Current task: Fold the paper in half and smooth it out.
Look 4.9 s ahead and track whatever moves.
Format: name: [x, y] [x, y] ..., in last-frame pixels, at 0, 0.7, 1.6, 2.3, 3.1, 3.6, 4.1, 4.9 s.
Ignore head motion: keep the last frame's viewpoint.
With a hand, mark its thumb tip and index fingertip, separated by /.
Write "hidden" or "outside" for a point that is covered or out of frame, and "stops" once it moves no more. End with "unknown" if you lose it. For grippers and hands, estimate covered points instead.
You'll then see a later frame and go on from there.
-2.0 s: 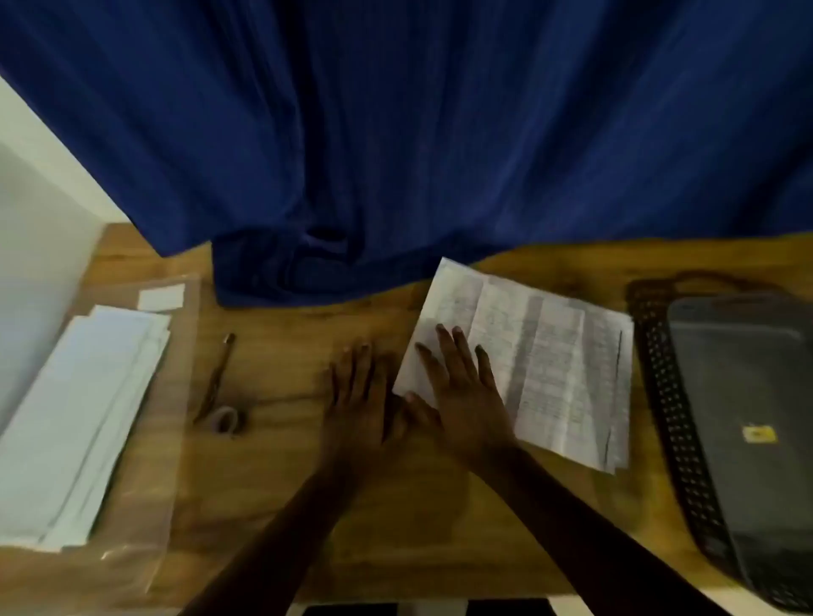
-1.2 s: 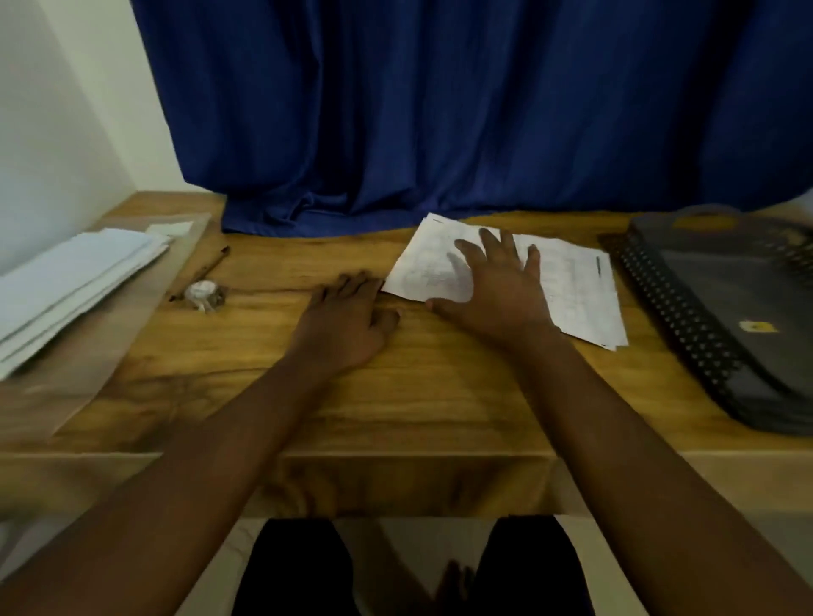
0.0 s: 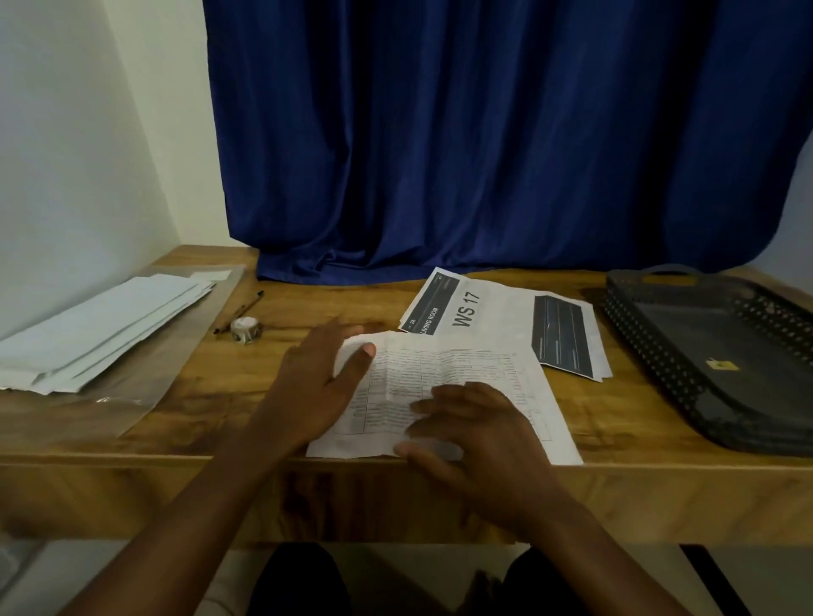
printed white paper sheet: [438, 385] [444, 396] [444, 396] [444, 396] [444, 396] [444, 396] [444, 396] [419, 400]
left hand: [369, 341]/[365, 323] [387, 383]/[370, 343] [388, 387]/[370, 342] [381, 397]/[360, 349] [454, 367]/[451, 327] [386, 365]/[364, 333] [418, 417]/[410, 366] [355, 441]/[341, 401]
right hand: [409, 437]/[412, 427] [464, 376]/[478, 343] [476, 383]/[486, 349] [391, 369]/[399, 336] [461, 357]/[474, 331] [462, 357]/[475, 332] [407, 405]/[411, 371] [391, 510]/[398, 408]

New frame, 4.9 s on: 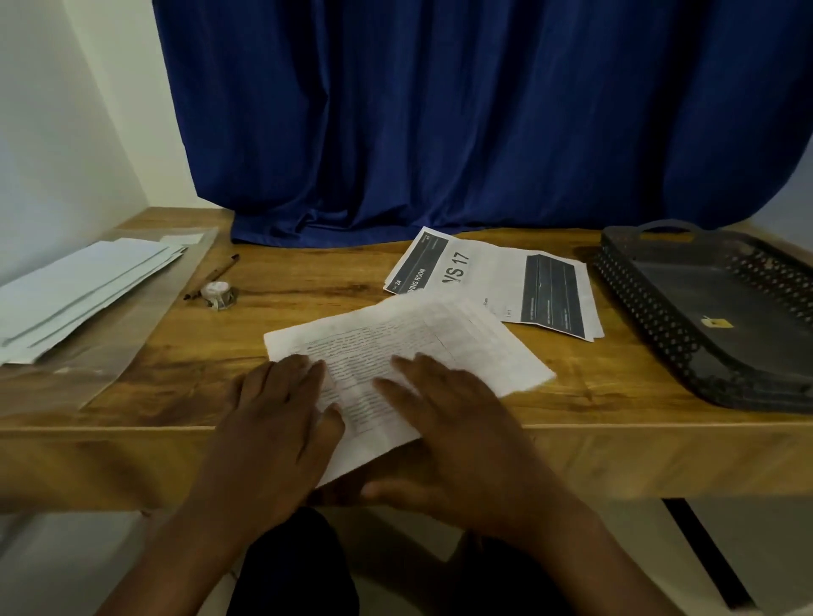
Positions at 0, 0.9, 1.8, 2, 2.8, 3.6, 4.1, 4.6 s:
printed white paper sheet: [396, 362] [398, 317] [379, 329] [376, 335] [413, 344] [404, 350] [407, 373] [409, 348]
left hand: [332, 407]/[320, 367] [331, 338]/[324, 299] [363, 360]/[359, 308] [366, 362]/[361, 315] [390, 370]/[385, 322] [387, 371]/[359, 308] [368, 432]/[385, 385] [344, 346]/[346, 306]
right hand: [370, 477]/[378, 373] [462, 317]/[457, 306] [388, 348]/[390, 313] [390, 355]/[391, 322] [385, 361]/[382, 323] [434, 377]/[440, 318] [452, 441]/[441, 373] [474, 349]/[469, 314]

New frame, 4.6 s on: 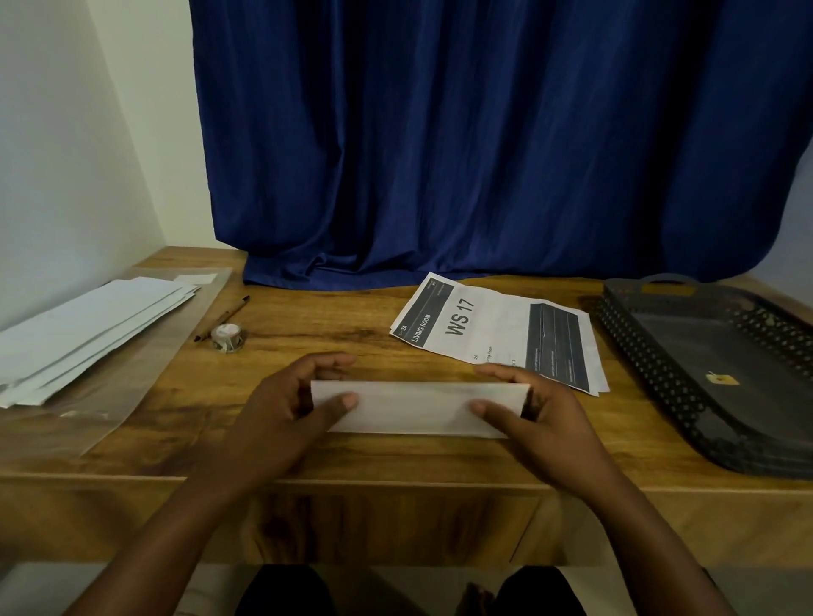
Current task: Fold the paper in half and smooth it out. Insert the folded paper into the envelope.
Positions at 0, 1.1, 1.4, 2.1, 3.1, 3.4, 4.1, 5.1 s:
printed white paper sheet: [417, 408] [404, 404] [412, 409] [425, 445] [393, 402] stops
long white envelope: [76, 325] [76, 325] [76, 325] [76, 325] [76, 325] [76, 325] [86, 323] [140, 173]
left hand: [351, 399]/[354, 357] [397, 422]/[395, 370] [363, 421]/[358, 368] [334, 385]/[327, 340] [344, 387]/[350, 361] [273, 343]/[283, 324] [94, 344]/[60, 333] [89, 225]/[109, 220]
right hand: [480, 406]/[475, 369] [397, 426]/[407, 376] [444, 435]/[464, 370] [419, 508]/[424, 416] [379, 363]/[397, 355] [384, 368]/[399, 358] [385, 373]/[393, 366] [389, 373]/[377, 355]

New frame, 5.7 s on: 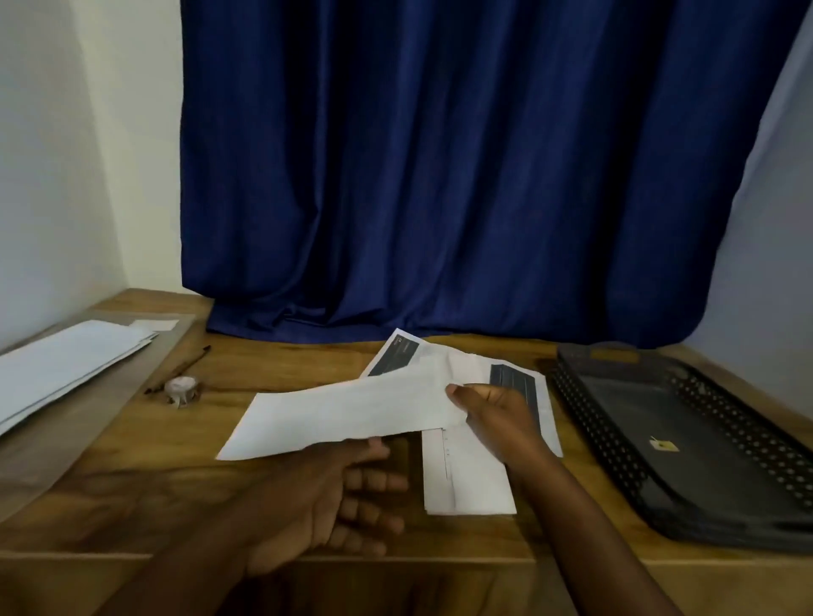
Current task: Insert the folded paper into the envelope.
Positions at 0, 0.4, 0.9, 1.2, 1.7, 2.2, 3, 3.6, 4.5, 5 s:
printed white paper sheet: [462, 451] [428, 393] [439, 391] [444, 398] [441, 416] [437, 415] [500, 394] [484, 402] [448, 374] hidden
long white envelope: [349, 413] [350, 374] [335, 365] [337, 364] [338, 375] [334, 372] [320, 368] [329, 376] [316, 375] [324, 373]
left hand: [383, 453]/[394, 458] [388, 401]/[366, 314] [399, 393]/[396, 317] [398, 400]/[402, 318] [407, 418]/[412, 332] [409, 407]/[412, 327] [398, 396]/[404, 311] [403, 424]/[425, 330] [392, 410]/[404, 317] [396, 416]/[415, 321]
right hand: [447, 387]/[453, 417] [416, 336]/[412, 356] [421, 341]/[417, 348] [426, 344]/[432, 361] [408, 362]/[413, 357] [406, 358]/[423, 357] [484, 361]/[477, 364] [442, 389]/[458, 358] [484, 372]/[489, 390] [429, 392]/[420, 400]

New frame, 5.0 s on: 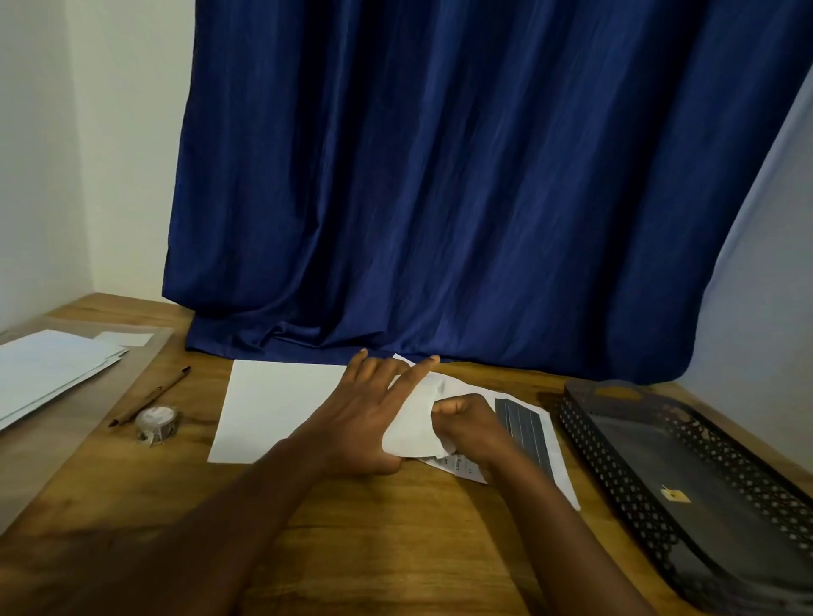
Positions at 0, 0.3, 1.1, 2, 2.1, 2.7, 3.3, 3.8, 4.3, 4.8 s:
long white envelope: [330, 411] [330, 412] [340, 497] [330, 517] [328, 517] [330, 517] [342, 596] [327, 610] [367, 521] [357, 497]
left hand: [405, 459]/[432, 356] [405, 460]/[435, 359] [405, 561]/[431, 447] [410, 606]/[412, 505] [409, 608]/[413, 505] [410, 605]/[411, 501] outside/[293, 546] outside/[253, 578] [220, 496]/[216, 444] [231, 477]/[213, 434]
right hand: [439, 432]/[435, 444] [435, 418]/[427, 431] [486, 491]/[477, 497] [459, 560]/[432, 517] [455, 560]/[430, 512] outside/[418, 548] outside/[441, 606] outside/[442, 607] [520, 485]/[506, 474] [476, 491]/[474, 472]

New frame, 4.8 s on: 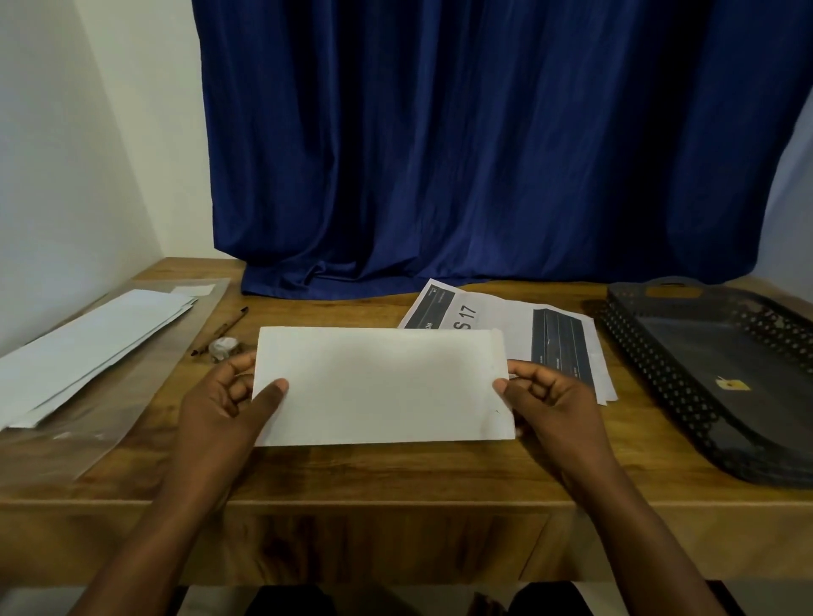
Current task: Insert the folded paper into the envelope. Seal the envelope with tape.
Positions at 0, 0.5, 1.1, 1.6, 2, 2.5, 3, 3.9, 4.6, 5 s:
long white envelope: [384, 386] [388, 421] [371, 428] stops
small clear tape dispenser: [224, 348] [224, 348] [224, 348] [231, 345] [392, 375] [405, 388] [412, 393] [403, 396] [410, 400] [404, 403]
left hand: [284, 380]/[265, 348] [332, 413]/[310, 372] [283, 388]/[275, 361] [245, 334]/[223, 321] [390, 384]/[382, 345] [409, 408]/[404, 370] [404, 413]/[410, 372] [424, 424]/[396, 389] [404, 415]/[412, 377] [421, 426]/[414, 384]
right hand: [502, 384]/[500, 368] [478, 408]/[482, 392] [471, 419]/[460, 410] [469, 419]/[460, 408] [468, 415]/[461, 400] [421, 401]/[423, 383] [435, 403]/[431, 391] [430, 411]/[423, 393] [434, 410]/[429, 405] [429, 415]/[423, 408]

